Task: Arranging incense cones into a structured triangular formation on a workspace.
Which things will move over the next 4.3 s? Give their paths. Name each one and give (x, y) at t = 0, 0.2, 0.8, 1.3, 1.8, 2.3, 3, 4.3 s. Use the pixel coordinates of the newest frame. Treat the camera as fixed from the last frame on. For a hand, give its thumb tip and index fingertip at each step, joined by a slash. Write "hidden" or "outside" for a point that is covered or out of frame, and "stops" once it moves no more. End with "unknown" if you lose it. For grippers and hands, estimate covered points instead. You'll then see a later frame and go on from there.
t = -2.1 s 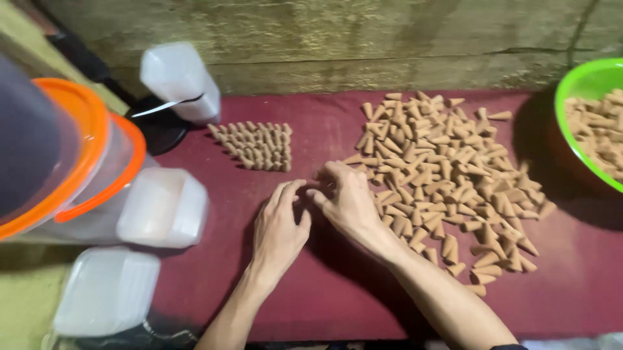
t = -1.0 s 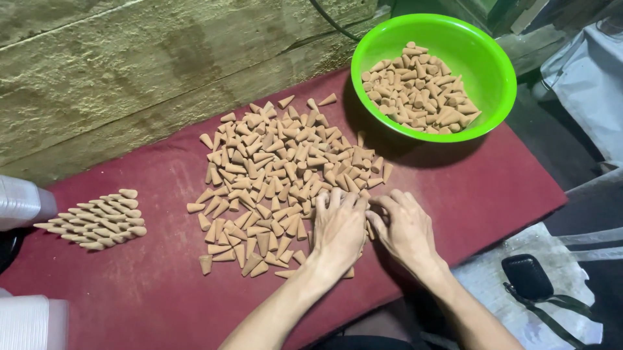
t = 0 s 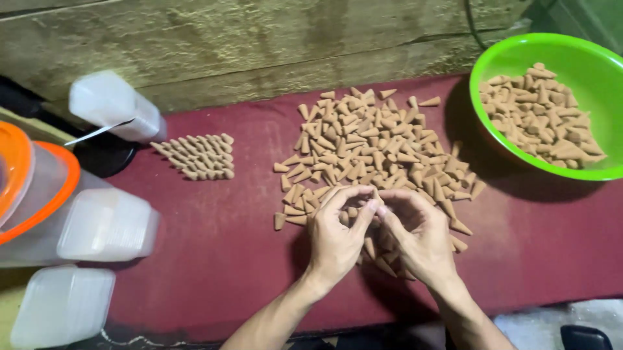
tan incense cone: (376, 195) (312, 190) (198, 188) (198, 185) (200, 186) hidden hidden hidden
left hand: (380, 204)/(373, 191) (315, 198)/(309, 185) (193, 193)/(193, 185) (193, 198)/(194, 182) (203, 200)/(200, 188) (202, 199)/(199, 185) (203, 199)/(200, 183) (208, 202)/(200, 182)
right hand: (373, 210)/(375, 191) (314, 205)/(317, 184) (203, 193)/(204, 186) (201, 194)/(197, 183) (197, 192)/(194, 182) (205, 185)/(200, 176) (204, 184)/(200, 177) (199, 185)/(199, 179)

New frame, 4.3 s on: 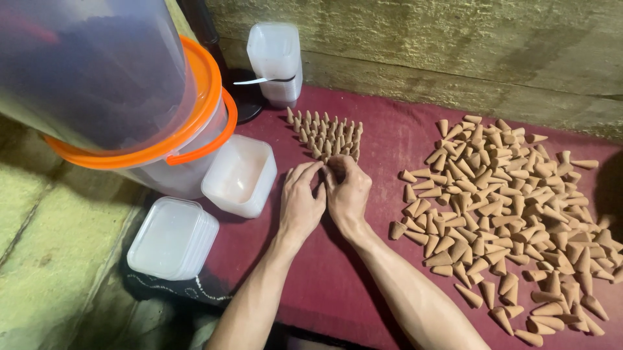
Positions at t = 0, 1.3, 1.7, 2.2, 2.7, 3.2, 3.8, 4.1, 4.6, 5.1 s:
tan incense cone: hidden hidden hidden hidden hidden (550, 270) (568, 265) (457, 222) hidden hidden
left hand: (322, 186)/(323, 164) (319, 187)/(321, 170) (396, 214)/(407, 197) (507, 252)/(515, 239) (537, 267)/(538, 257) (553, 282)/(545, 268) (563, 272)/(574, 262) (461, 232)/(474, 220) (332, 190)/(327, 172) (325, 188)/(323, 180)
right hand: (322, 167)/(326, 161) (337, 172)/(337, 160) (408, 208)/(407, 198) (553, 271)/(555, 259) (550, 287)/(557, 270) (565, 282)/(566, 275) (561, 278)/(582, 265) (464, 225)/(476, 216) (339, 177)/(347, 173) (327, 171)/(333, 169)

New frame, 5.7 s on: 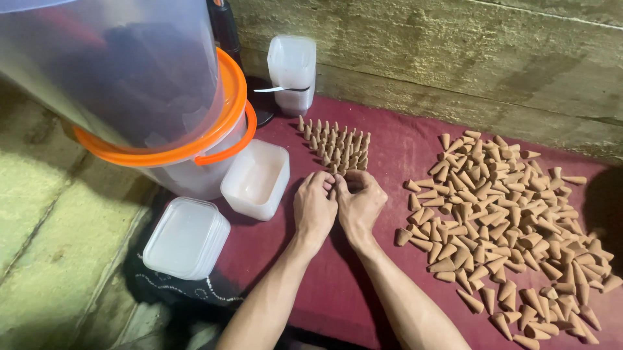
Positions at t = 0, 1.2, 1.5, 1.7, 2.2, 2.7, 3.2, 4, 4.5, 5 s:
tan incense cone: hidden hidden hidden hidden (593, 293) (567, 288) (570, 289) (445, 210) (363, 191) (357, 181)
left hand: (331, 191)/(332, 184) (463, 240)/(461, 242) (532, 265)/(530, 249) (544, 281)/(543, 259) (525, 276)/(529, 261) (536, 279)/(541, 264) (577, 306)/(585, 279) (439, 215)/(439, 203) (359, 196)/(354, 189) (345, 197)/(345, 186)
right hand: (337, 177)/(343, 174) (470, 249)/(476, 247) (545, 257)/(547, 254) (558, 266)/(561, 258) (591, 291)/(585, 284) (558, 290)/(556, 289) (552, 282)/(542, 271) (431, 216)/(439, 193) (355, 203)/(358, 188) (351, 186)/(355, 179)

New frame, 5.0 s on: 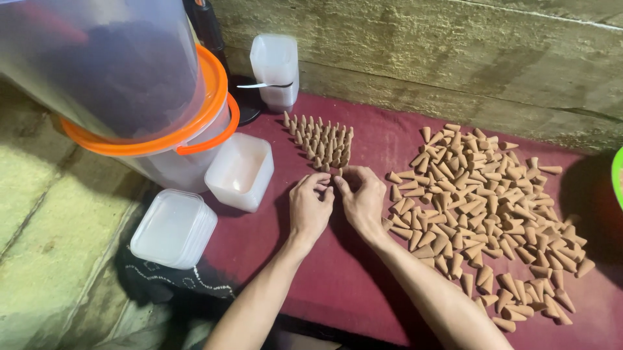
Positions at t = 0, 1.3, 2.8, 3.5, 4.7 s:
tan incense cone: hidden hidden hidden (547, 201) (493, 213)
left hand: (330, 188)/(330, 177) (333, 193)/(330, 176) (483, 258)/(486, 243) (493, 253)/(492, 248) (486, 223)/(488, 211)
right hand: (335, 178)/(339, 171) (333, 175)/(338, 168) (509, 257)/(517, 246) (537, 214)/(538, 214) (484, 226)/(485, 207)

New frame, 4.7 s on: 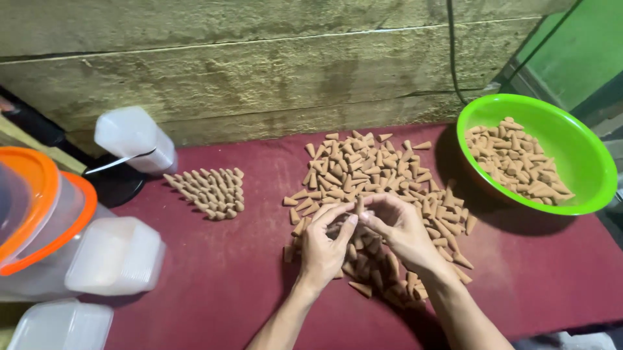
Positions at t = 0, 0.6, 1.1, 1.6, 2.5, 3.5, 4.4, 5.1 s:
tan incense cone: (359, 204) (250, 208) (241, 204) (240, 204) (240, 203) (240, 204) (241, 211) (241, 211)
left hand: (355, 216)/(355, 204) (250, 218)/(247, 207) (243, 222)/(237, 208) (244, 225)/(237, 208) (245, 226)/(239, 213) (244, 226)/(237, 214) (390, 183)/(389, 177) (397, 174)/(395, 173)
right hand: (360, 218)/(358, 200) (251, 212)/(251, 203) (243, 211)/(239, 203) (243, 210)/(241, 202) (243, 215)/(246, 203) (241, 216)/(243, 207) (395, 171)/(396, 166) (402, 179)/(400, 173)

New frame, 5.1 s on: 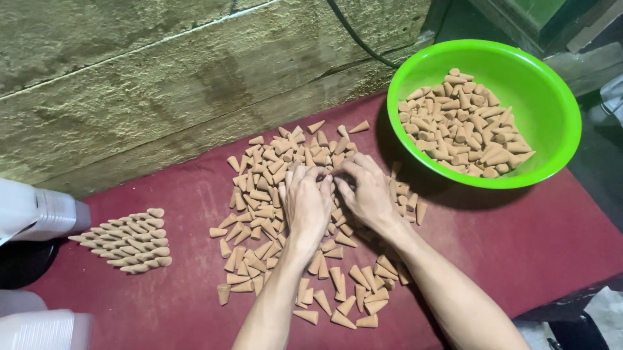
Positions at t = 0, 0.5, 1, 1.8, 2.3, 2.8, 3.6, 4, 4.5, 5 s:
tan incense cone: hidden (312, 194) (224, 256) (126, 282) (134, 276) stops
left hand: (327, 180)/(327, 177) (310, 191)/(310, 182) (227, 266)/(223, 251) (130, 286)/(128, 279) (131, 283)/(130, 275) (128, 284)/(126, 276) (134, 285)/(129, 275) (132, 285)/(128, 275) (136, 283)/(130, 275) (140, 293)/(136, 291)
right hand: (338, 181)/(333, 175) (315, 203)/(310, 187) (234, 273)/(227, 245) (134, 293)/(126, 283) (149, 278)/(139, 274) (148, 277)/(138, 273) (141, 282)/(138, 275) (143, 281)/(141, 275) (144, 284)/(142, 276) (174, 295)/(169, 290)

